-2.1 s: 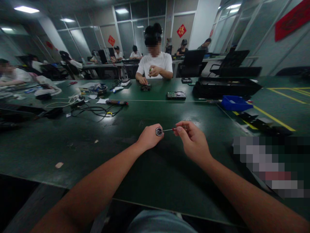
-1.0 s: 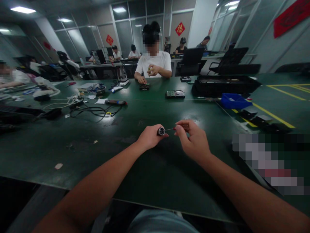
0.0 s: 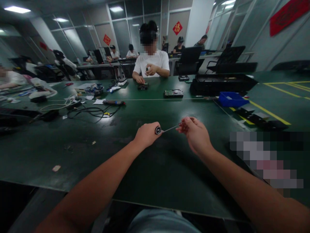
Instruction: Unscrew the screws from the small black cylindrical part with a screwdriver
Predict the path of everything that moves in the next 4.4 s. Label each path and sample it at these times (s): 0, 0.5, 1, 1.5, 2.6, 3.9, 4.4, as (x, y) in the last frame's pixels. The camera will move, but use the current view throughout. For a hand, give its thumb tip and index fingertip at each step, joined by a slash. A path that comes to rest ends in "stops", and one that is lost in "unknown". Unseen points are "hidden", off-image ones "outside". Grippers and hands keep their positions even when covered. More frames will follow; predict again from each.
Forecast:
left hand: (163, 132)/(159, 132) (162, 132)/(159, 133) (162, 134)/(159, 134) (159, 135)/(159, 134) (161, 132)/(160, 131) (165, 139)/(166, 138) (164, 136)/(164, 135)
right hand: (184, 117)/(182, 121) (175, 124)/(173, 124) (180, 123)/(178, 122) (180, 123)/(178, 123) (169, 134)/(170, 136) (164, 136)/(161, 133) (172, 131)/(169, 126)

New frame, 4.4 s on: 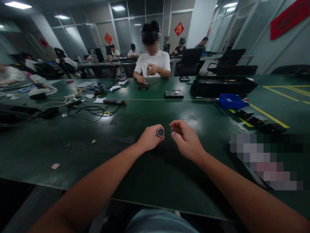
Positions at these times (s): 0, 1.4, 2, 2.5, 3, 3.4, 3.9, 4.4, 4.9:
right hand: (172, 131)/(169, 126) (176, 125)/(175, 123) (173, 130)/(174, 129) (178, 123)/(175, 124) (181, 121)/(178, 122) (171, 130)/(178, 134) (175, 128)/(172, 126) (184, 118)/(180, 121) (171, 128)/(176, 132)

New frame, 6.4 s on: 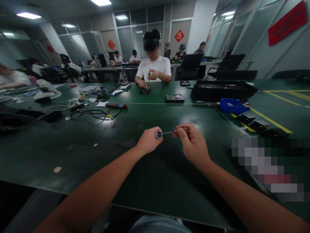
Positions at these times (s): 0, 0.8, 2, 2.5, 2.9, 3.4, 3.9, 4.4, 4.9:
right hand: (178, 128)/(177, 129) (170, 135)/(178, 142) (181, 125)/(180, 128) (171, 134)/(183, 143) (173, 136)/(171, 136) (182, 125)/(178, 128) (182, 127)/(179, 128) (171, 135)/(177, 139) (172, 136)/(170, 136)

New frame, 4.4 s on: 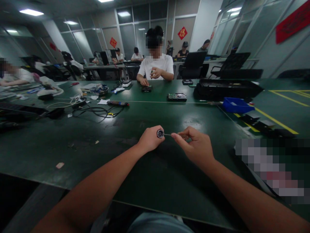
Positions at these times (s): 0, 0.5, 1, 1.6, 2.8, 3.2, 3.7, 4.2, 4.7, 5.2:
small red-handled screwdriver: (176, 135) (175, 135) (175, 135) (180, 132) (177, 131) (177, 131) (176, 134) (180, 130) (175, 132) (179, 133)
right hand: (173, 134)/(179, 138) (174, 135)/(172, 134) (175, 134)/(172, 129) (185, 122)/(182, 128) (181, 129)/(179, 128) (179, 129)/(177, 129) (178, 131)/(176, 131) (186, 121)/(184, 126) (177, 130)/(175, 130) (182, 129)/(180, 130)

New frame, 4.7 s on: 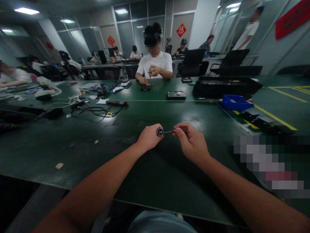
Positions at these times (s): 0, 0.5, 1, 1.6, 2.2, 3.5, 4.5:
small black cylindrical part: (159, 131) (160, 133) (161, 135) (160, 134) (160, 134) (164, 137) (159, 131)
small round end cap: (160, 131) (160, 133) (162, 135) (164, 146) hidden (165, 137) (159, 131)
left hand: (162, 135)/(162, 134) (161, 136)/(162, 134) (162, 137)/(162, 136) (161, 137)/(162, 135) (160, 137)/(161, 135) (167, 141)/(168, 139) (163, 134)/(163, 134)
right hand: (176, 128)/(175, 129) (182, 127)/(179, 129) (181, 127)/(179, 129) (179, 128)/(176, 129) (167, 153)/(166, 151) (167, 138)/(168, 134) (179, 129)/(176, 125)

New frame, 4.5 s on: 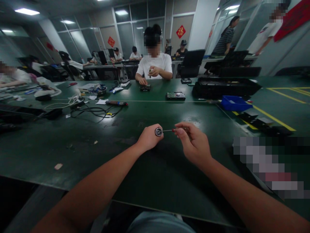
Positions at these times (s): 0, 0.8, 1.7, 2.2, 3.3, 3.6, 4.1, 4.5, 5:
right hand: (178, 129)/(175, 125) (179, 126)/(176, 124) (173, 129)/(185, 142) (172, 134)/(169, 131) (181, 123)/(179, 125) (172, 132)/(172, 130) (172, 135)/(169, 135) (184, 121)/(180, 124) (180, 125)/(178, 125)

